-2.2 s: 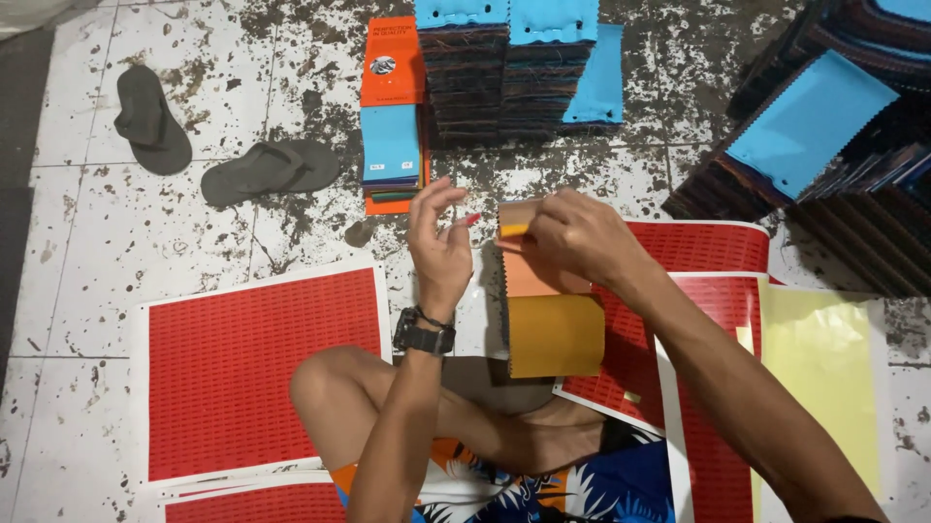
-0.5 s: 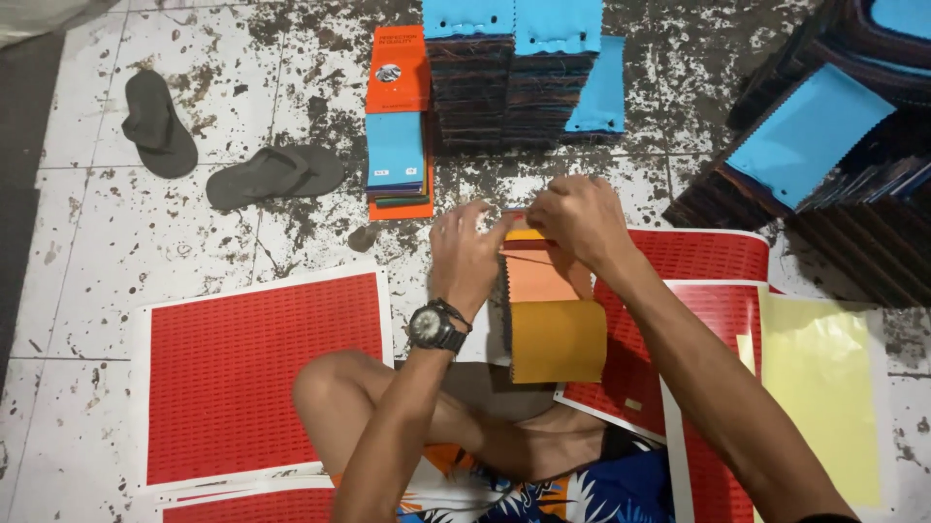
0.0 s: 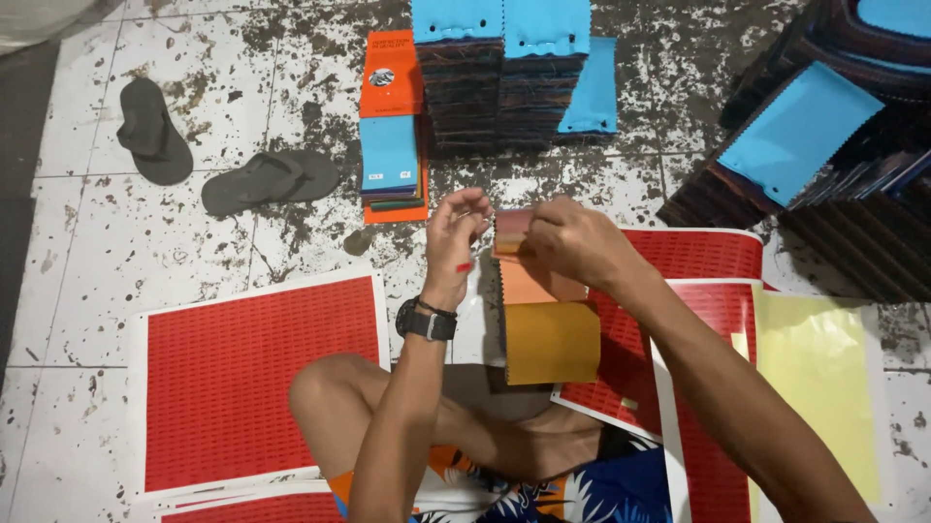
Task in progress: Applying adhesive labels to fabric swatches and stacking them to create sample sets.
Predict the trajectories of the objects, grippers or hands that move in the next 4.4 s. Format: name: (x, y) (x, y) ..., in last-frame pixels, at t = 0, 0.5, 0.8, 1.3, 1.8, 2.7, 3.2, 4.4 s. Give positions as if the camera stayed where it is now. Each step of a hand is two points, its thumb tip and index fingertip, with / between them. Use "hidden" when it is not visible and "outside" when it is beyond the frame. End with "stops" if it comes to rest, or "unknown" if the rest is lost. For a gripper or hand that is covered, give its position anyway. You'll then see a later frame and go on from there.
small red adhesive label: hidden hidden (509, 241) (509, 219) (509, 219) hidden hidden hidden
small red adhesive label: (463, 267) (499, 265) (497, 264) hidden hidden (474, 262) (506, 249) (507, 218)
left hand: (477, 217)/(479, 191) (518, 189)/(529, 175) (515, 190)/(525, 179) (477, 225)/(487, 216) (482, 236)/(505, 227) (478, 198)/(494, 182) (492, 183)/(502, 177) (484, 236)/(503, 222)
right hand: (529, 234)/(540, 244) (513, 243)/(503, 242) (519, 246)/(513, 249) (520, 229)/(516, 227) (520, 235)/(519, 229) (530, 271)/(529, 262) (518, 257)/(515, 257) (519, 229)/(523, 230)

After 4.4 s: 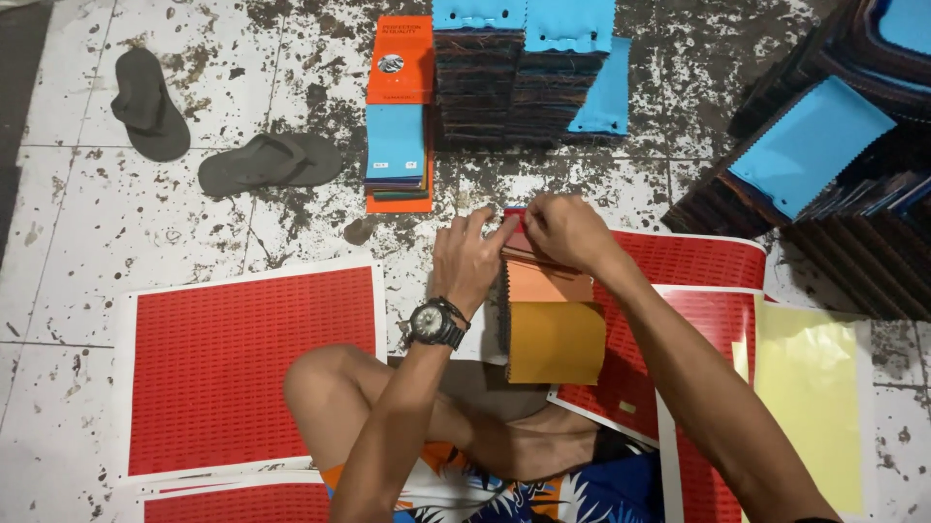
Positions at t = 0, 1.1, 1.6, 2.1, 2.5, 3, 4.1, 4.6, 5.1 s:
partly peeled red label sheet with yellow backing: (768, 401) (768, 401) (768, 401) (768, 401) (768, 401) (768, 401) (813, 400) (808, 397) (819, 397)
left hand: (492, 233)/(512, 220) (487, 240)/(504, 227) (482, 242)/(503, 231) (512, 246)/(516, 230) (491, 265)/(482, 230) (539, 294)/(519, 247) (731, 383)/(738, 343) (727, 365)/(746, 345) (776, 364)/(740, 306)
right hand: (526, 228)/(530, 229) (544, 296)/(531, 219) (547, 249)/(533, 210) (570, 388)/(559, 373) (607, 324)/(624, 278) (658, 329)/(660, 299) (748, 356)/(756, 353) (733, 357)/(753, 350) (772, 361)/(767, 359)

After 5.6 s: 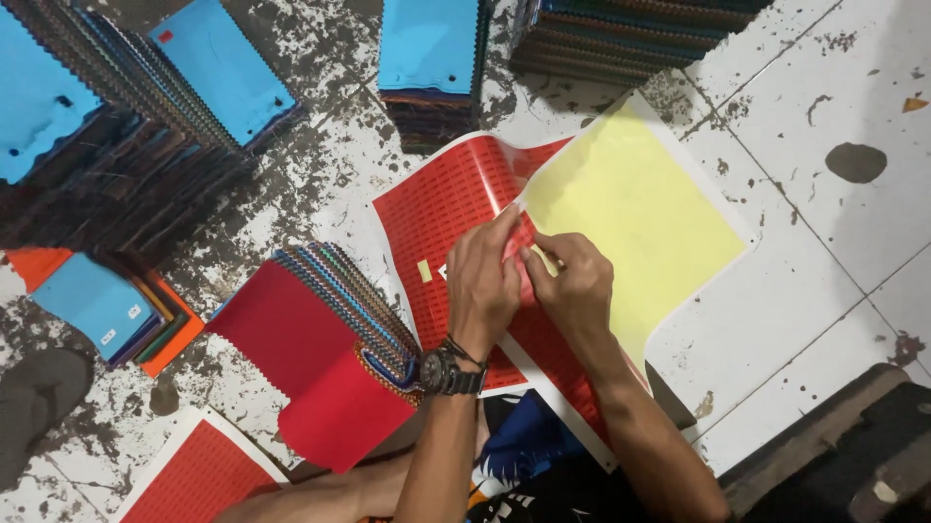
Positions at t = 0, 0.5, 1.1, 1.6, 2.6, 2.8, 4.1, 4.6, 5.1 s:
small red adhesive label: hidden hidden hidden hidden hidden hidden (420, 193) (395, 199) (367, 206)
small red adhesive label: hidden hidden hidden hidden hidden hidden (447, 190) (426, 193) (404, 196)
small red adhesive label: hidden hidden hidden hidden hidden hidden (455, 280) (437, 289) (418, 300)
left hand: (508, 254)/(514, 209) (511, 250)/(536, 206) (506, 246)/(449, 201) (511, 233)/(457, 174) (505, 245)/(462, 190) (459, 219)/(416, 193) (412, 232)/(415, 194) (487, 243)/(435, 198) (490, 241)/(436, 197)
right hand: (524, 249)/(537, 241) (525, 249)/(533, 239) (518, 246)/(535, 229) (519, 246)/(522, 243) (512, 235)/(513, 234) (517, 253)/(512, 262) (475, 286)/(473, 287) (496, 230)/(511, 216) (501, 227)/(503, 226)

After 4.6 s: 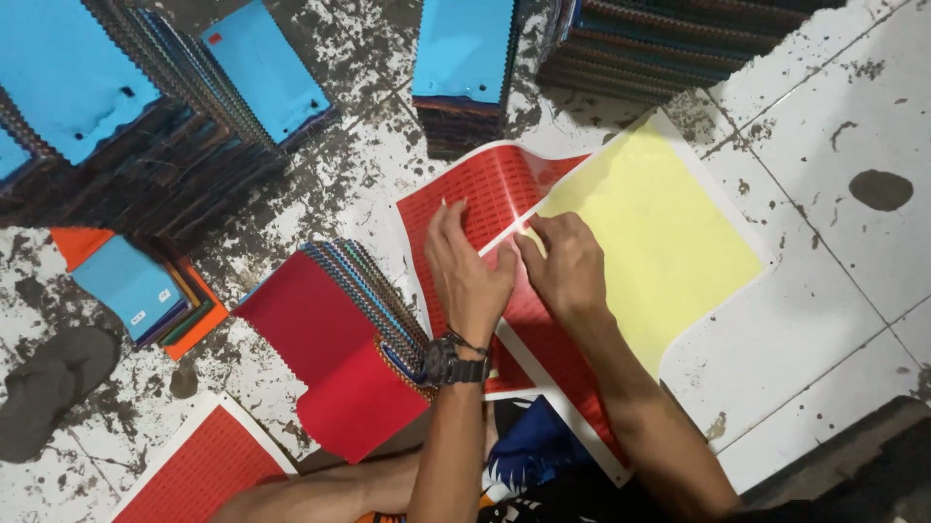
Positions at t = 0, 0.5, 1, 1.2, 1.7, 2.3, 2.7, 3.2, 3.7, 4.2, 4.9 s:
open multicolour fabric swatch book: (337, 349) (337, 349) (337, 349) (337, 349) (337, 349) (337, 349) (359, 345) (362, 342) (355, 348) (356, 350) (362, 343)
small red adhesive label: (423, 199) (397, 203) (369, 208) (352, 227) (311, 269) (271, 311) (260, 304) (266, 299) hidden hidden hidden
small red adhesive label: (454, 194) (433, 196) (411, 198) (362, 223) hidden hidden hidden hidden hidden hidden hidden
small red adhesive label: (458, 288) (440, 297) (420, 306) (389, 333) hidden hidden hidden hidden hidden hidden hidden
left hand: (508, 247)/(460, 200) (511, 246)/(462, 200) (366, 260)/(372, 215) (322, 293)/(342, 241) (176, 388)/(254, 361) (247, 364)/(240, 341) (260, 358)/(260, 322) (261, 345)/(263, 313) (239, 352)/(206, 315) (237, 352)/(218, 314) (251, 339)/(257, 305)
right hand: (517, 236)/(532, 223) (521, 233)/(524, 232) (462, 322)/(461, 315) (432, 328)/(443, 281) (283, 351)/(274, 342) (285, 310)/(286, 303) (281, 299)/(288, 292) (281, 277)/(290, 273) (300, 323)/(287, 316) (272, 306)/(276, 299) (289, 274)/(283, 272)

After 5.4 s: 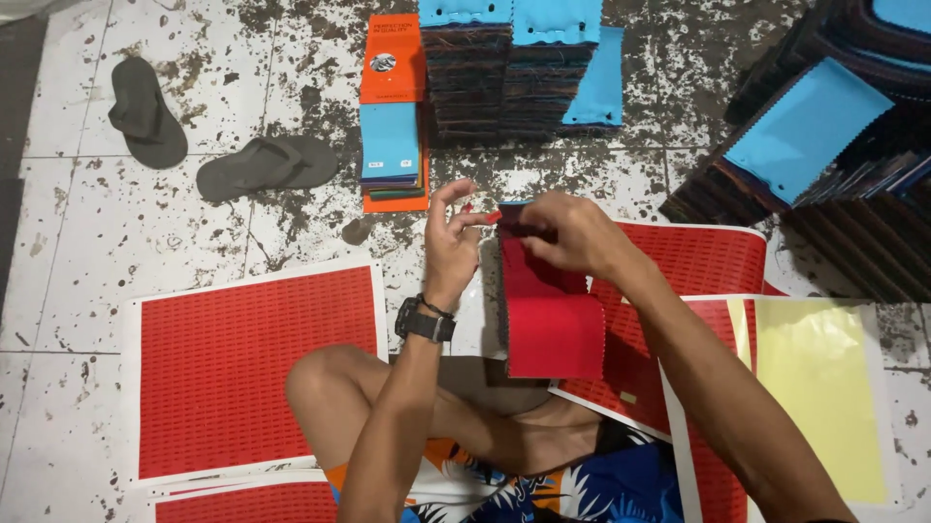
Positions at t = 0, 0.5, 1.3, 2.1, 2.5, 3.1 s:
small red adhesive label: (493, 216) (506, 227) (509, 229) (514, 215) hidden hidden
left hand: (471, 240)/(469, 181) (479, 241)/(488, 180) (484, 241)/(501, 185) (483, 234)/(510, 219) (472, 241)/(495, 207) (504, 190)/(512, 176)
right hand: (528, 242)/(527, 226) (521, 233)/(516, 232) (521, 233)/(520, 233) (531, 226)/(529, 217) (535, 207)/(539, 213) (509, 246)/(502, 242)

